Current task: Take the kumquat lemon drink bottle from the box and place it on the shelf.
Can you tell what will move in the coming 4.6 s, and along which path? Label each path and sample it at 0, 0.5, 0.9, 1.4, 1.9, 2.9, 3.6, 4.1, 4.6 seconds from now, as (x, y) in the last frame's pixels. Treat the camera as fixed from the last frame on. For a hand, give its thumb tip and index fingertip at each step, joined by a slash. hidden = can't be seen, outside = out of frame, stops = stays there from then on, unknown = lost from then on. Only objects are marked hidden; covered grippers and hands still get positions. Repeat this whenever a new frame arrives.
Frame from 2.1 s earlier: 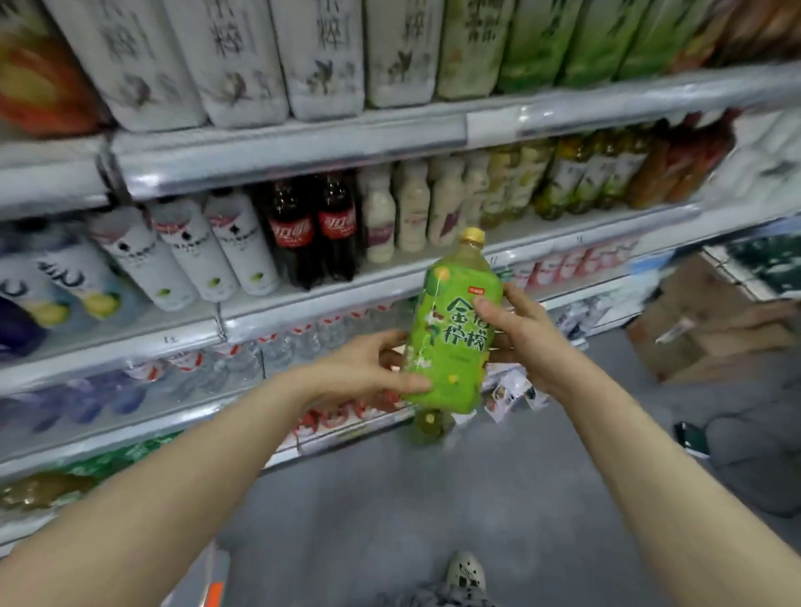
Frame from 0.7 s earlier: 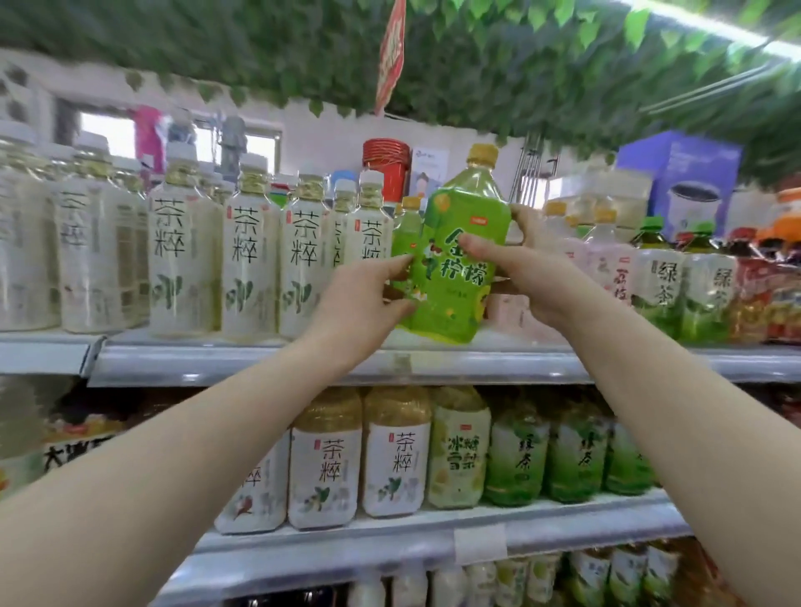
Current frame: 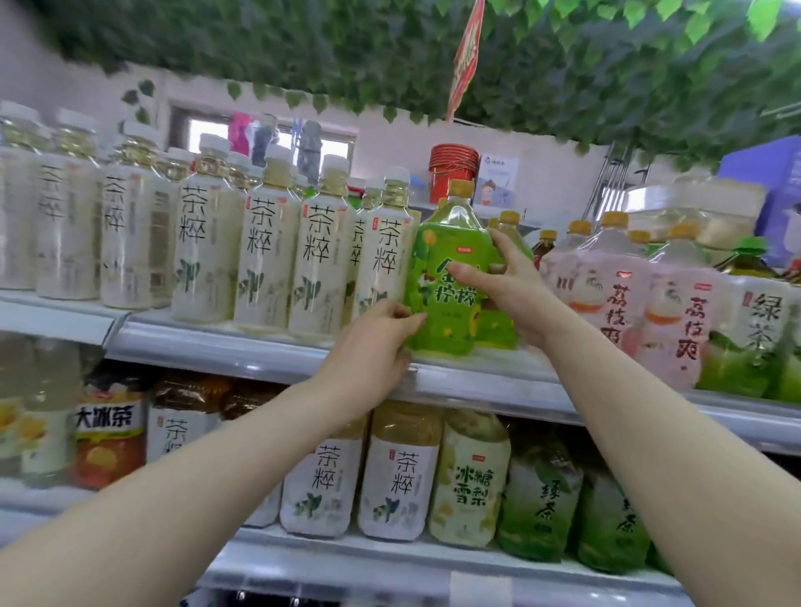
left hand: (401, 351)/(425, 308) (399, 355)/(419, 309) (416, 382)/(435, 359) outside/(495, 572) outside outside outside outside outside
right hand: (442, 269)/(474, 230) (443, 269)/(481, 246) (480, 350)/(492, 317) outside/(530, 588) outside outside outside outside outside

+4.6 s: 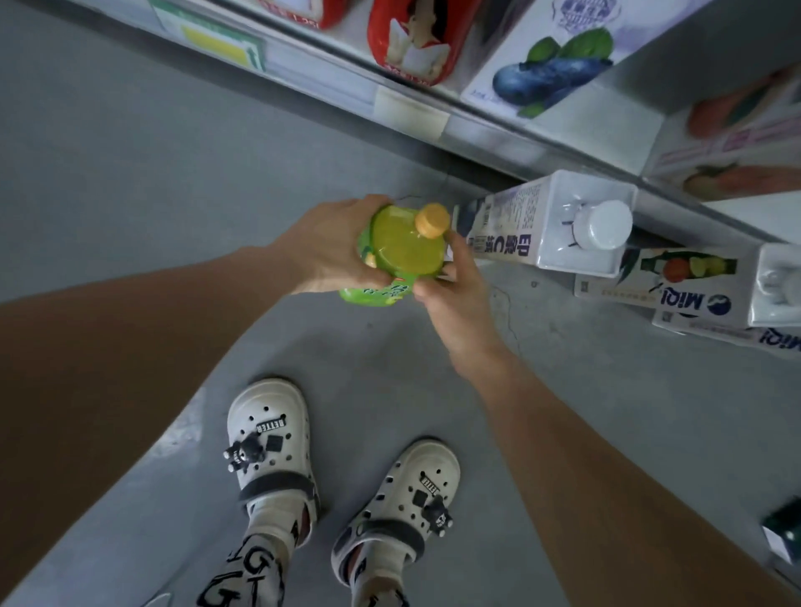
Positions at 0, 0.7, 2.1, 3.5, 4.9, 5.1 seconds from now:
green kumquat lemon drink bottle: (398, 254) (408, 477) hidden hidden hidden hidden
left hand: (392, 284)/(394, 206) (415, 441)/(381, 372) unknown
right hand: (415, 285)/(420, 235) (450, 456)/(429, 392) unknown

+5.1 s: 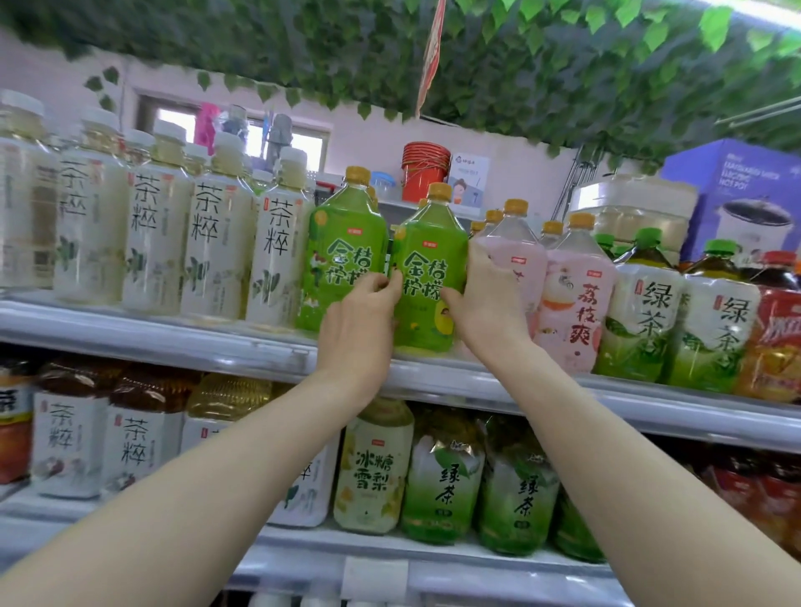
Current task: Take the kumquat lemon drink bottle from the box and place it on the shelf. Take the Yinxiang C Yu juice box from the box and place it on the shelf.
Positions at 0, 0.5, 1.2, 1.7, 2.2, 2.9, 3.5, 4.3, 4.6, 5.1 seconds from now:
left hand: (385, 311)/(394, 260) (397, 330)/(397, 284) outside outside outside outside outside outside outside outside
right hand: (447, 288)/(462, 256) (445, 322)/(452, 289) outside outside outside outside outside outside outside outside

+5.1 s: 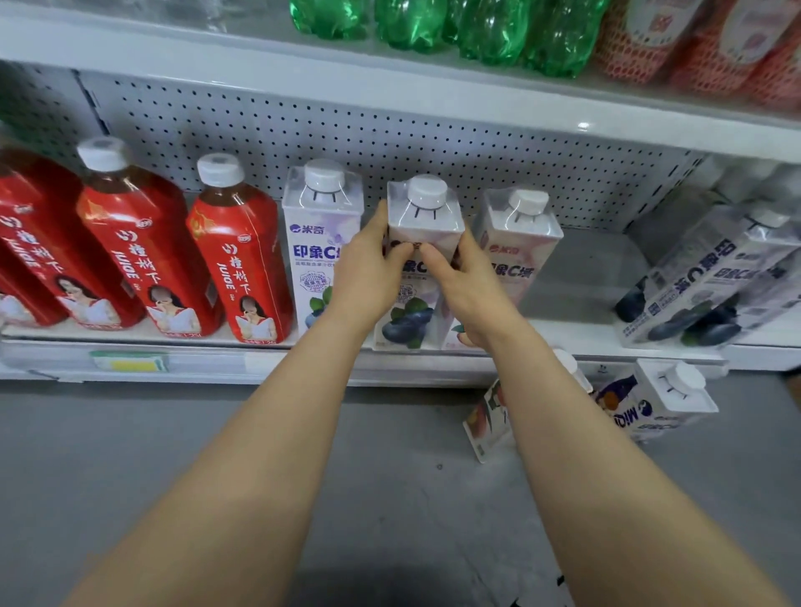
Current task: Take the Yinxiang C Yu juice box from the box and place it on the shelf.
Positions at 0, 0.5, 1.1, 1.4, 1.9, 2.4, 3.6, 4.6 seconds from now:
orange and white mango juice carton: (497, 415) (497, 415) (529, 405) (528, 407) (534, 405) (593, 380) (589, 275) (597, 273)
purple and white prune juice carton: (653, 400) (653, 400) (653, 400) (653, 400) (653, 400) (653, 400) (653, 400) (639, 415)
left hand: (407, 245)/(397, 196) (385, 268)/(387, 259) (528, 416)/(512, 361) (531, 419)/(525, 363) (546, 412)/(530, 357) (628, 353)/(592, 299) (596, 266)/(579, 235) (662, 432)/(645, 369)
right hand: (421, 249)/(430, 225) (439, 307)/(441, 268) (581, 419)/(566, 355) (555, 414)/(555, 381) (546, 411)/(550, 352) (613, 366)/(610, 312) (608, 263)/(596, 247) (662, 425)/(671, 373)

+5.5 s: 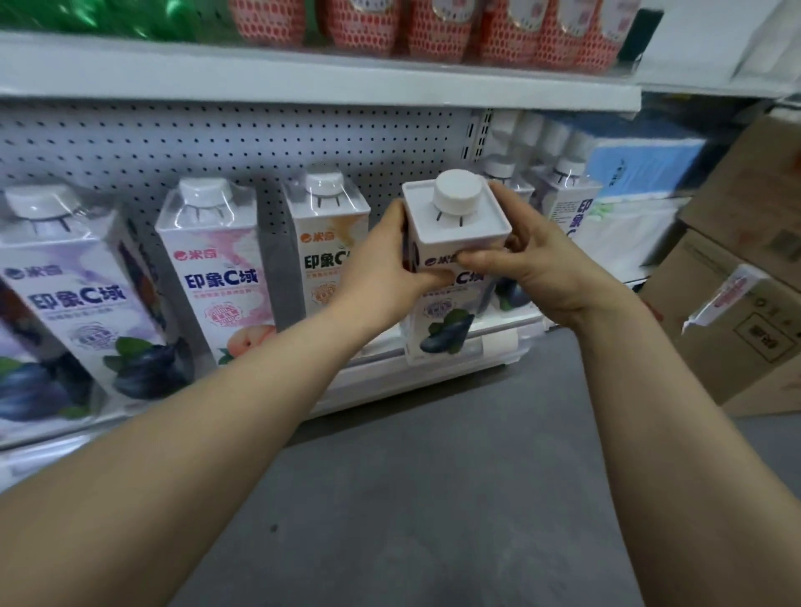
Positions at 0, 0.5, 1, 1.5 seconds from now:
purple and white prune juice carton: (448, 269) (432, 255) (428, 249) (417, 245)
left hand: (454, 275)/(428, 206) (423, 248)/(410, 202) (412, 295)/(399, 249) (421, 317)/(404, 264)
right hand: (459, 266)/(463, 186) (441, 250)/(453, 203) (442, 282)/(443, 241) (444, 295)/(438, 257)

